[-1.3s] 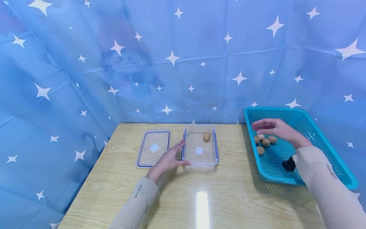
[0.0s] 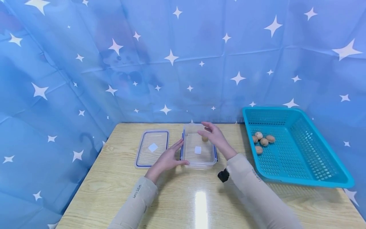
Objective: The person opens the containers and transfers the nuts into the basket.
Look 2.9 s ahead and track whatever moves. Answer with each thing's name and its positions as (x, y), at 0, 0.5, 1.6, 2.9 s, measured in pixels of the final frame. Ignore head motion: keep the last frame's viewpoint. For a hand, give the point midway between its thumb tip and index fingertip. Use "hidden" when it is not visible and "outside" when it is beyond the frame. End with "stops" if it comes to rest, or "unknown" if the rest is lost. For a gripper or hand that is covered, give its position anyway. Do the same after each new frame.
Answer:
brown walnut: (205, 138) hidden (188, 146) (259, 128)
right hand: (205, 126) (199, 136) (192, 146) (263, 125)

